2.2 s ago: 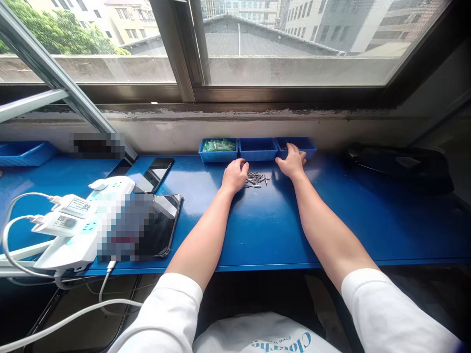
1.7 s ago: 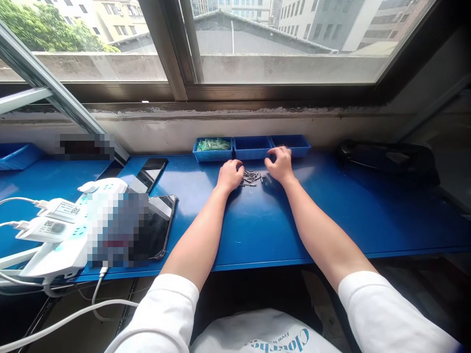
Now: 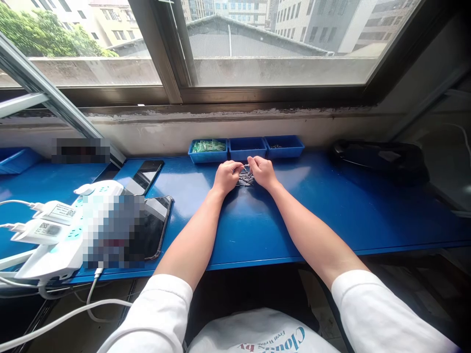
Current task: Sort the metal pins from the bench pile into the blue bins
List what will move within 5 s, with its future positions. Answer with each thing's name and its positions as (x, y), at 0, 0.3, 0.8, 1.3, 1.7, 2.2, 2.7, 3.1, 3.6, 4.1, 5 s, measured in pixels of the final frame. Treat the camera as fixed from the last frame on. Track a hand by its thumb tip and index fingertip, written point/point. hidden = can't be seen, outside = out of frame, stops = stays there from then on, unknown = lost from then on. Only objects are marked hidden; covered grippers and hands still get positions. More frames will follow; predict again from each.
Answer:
small metal pin: hidden hidden hidden hidden hidden hidden (246, 168) (246, 166) (243, 165) (241, 158) hidden
left hand: (242, 167)/(245, 168) (241, 166)/(243, 167) (246, 171)/(243, 164) (247, 175)/(246, 171) (239, 174)/(247, 172) (242, 174)/(248, 170) (247, 172)/(248, 169) (244, 168)/(246, 167) (239, 166)/(243, 166) (236, 162)/(236, 154) (237, 168)/(239, 164)
right hand: (248, 157)/(249, 169) (249, 157)/(246, 165) (263, 156)/(267, 145) (259, 162)/(261, 148) (246, 176)/(243, 173) (245, 175)/(244, 176) (245, 165)/(249, 173) (247, 158)/(251, 173) (249, 158)/(245, 166) (253, 155)/(245, 159) (246, 170)/(246, 164)

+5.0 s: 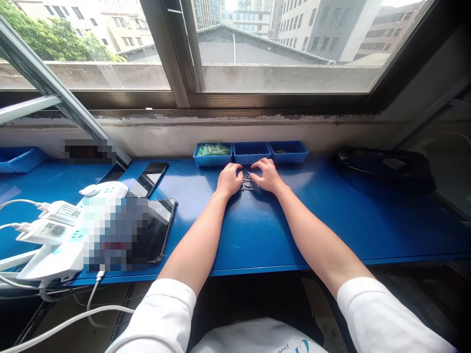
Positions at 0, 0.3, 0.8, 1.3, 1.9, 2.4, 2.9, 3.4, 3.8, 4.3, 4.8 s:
left hand: (241, 172)/(244, 168) (243, 175)/(247, 172) (246, 177)/(249, 174) (248, 174)/(249, 173) (246, 170)/(248, 170) (241, 171)/(242, 166) (243, 174)/(245, 171) (247, 177)/(248, 178) (247, 176)/(247, 178) (246, 174)/(246, 179) (245, 174)/(247, 174)
right hand: (251, 174)/(250, 168) (248, 180)/(245, 180) (250, 176)/(248, 178) (250, 171)/(250, 177) (250, 168)/(251, 172) (250, 158)/(250, 146) (248, 166)/(247, 161) (250, 177)/(249, 176) (250, 178)/(247, 180) (248, 178)/(248, 180) (249, 171)/(248, 175)

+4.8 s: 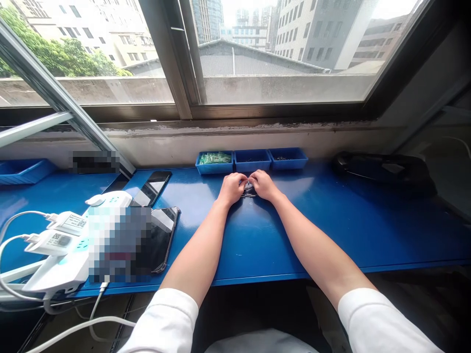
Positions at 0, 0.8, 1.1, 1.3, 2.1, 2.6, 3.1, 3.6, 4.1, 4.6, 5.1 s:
small metal pin: hidden hidden hidden hidden hidden hidden (247, 174) (248, 175) (248, 173) (261, 159) hidden
right hand: (250, 178)/(249, 183) (247, 177)/(248, 180) (249, 168)/(248, 159) (247, 170)/(245, 160) (248, 184)/(245, 181) (246, 184)/(244, 186) (248, 175)/(248, 174) (248, 174)/(248, 178) (253, 167)/(250, 174) (260, 168)/(261, 160) (259, 173)/(263, 159)

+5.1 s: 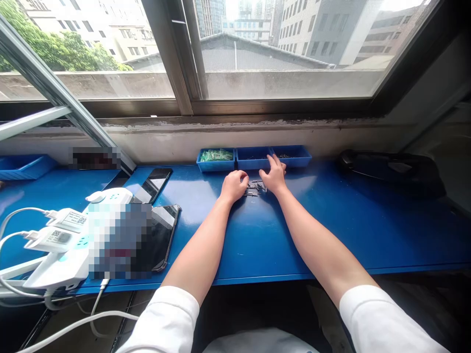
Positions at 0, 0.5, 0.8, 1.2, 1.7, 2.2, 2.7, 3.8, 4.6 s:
small metal pin: hidden hidden hidden (251, 174) (249, 175) (247, 174) (255, 162) hidden hidden
left hand: (247, 177)/(248, 178) (244, 181)/(249, 180) (247, 178)/(250, 179) (248, 176)/(251, 174) (245, 175)/(248, 180) (244, 171)/(246, 180) (241, 169)/(242, 170) (239, 180)/(243, 180) (243, 182)/(246, 183)
right hand: (262, 171)/(266, 156) (247, 185)/(249, 187) (249, 180)/(249, 183) (254, 169)/(256, 181) (251, 169)/(258, 184) (255, 166)/(250, 174) (259, 164)/(257, 166) (257, 182)/(252, 177) (269, 153)/(268, 153)

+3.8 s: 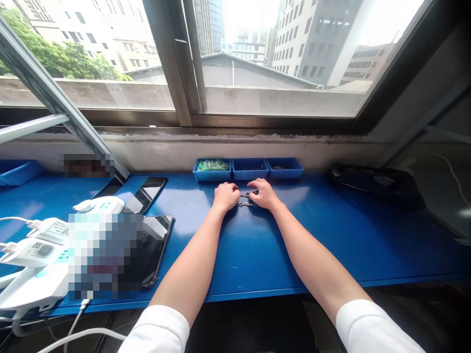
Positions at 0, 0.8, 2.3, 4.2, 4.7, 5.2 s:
right hand: (253, 193)/(248, 187) (264, 165)/(263, 164) (261, 168)/(259, 161) (256, 170)/(255, 167) (277, 156)/(278, 157) (249, 197)/(246, 195)

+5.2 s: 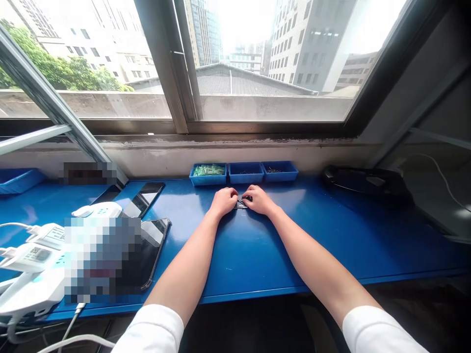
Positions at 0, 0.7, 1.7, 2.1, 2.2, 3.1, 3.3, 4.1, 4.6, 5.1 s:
small metal pin: hidden hidden hidden hidden hidden hidden hidden (246, 193) (243, 190) (250, 179)
left hand: (235, 195)/(239, 195) (241, 194)/(243, 191) (243, 191)/(244, 193) (240, 190)/(239, 188) (240, 191)/(239, 189) (241, 196)/(242, 197) (242, 196)/(243, 197) (246, 197)/(247, 196) (239, 191)/(242, 192) (236, 188)/(236, 184)
right hand: (245, 200)/(242, 198) (244, 191)/(245, 191) (245, 189)/(245, 191) (249, 184)/(252, 171) (249, 185)/(253, 169) (244, 198)/(244, 198) (245, 198)/(247, 196) (246, 190)/(252, 189) (246, 190)/(249, 191) (254, 184)/(255, 180)

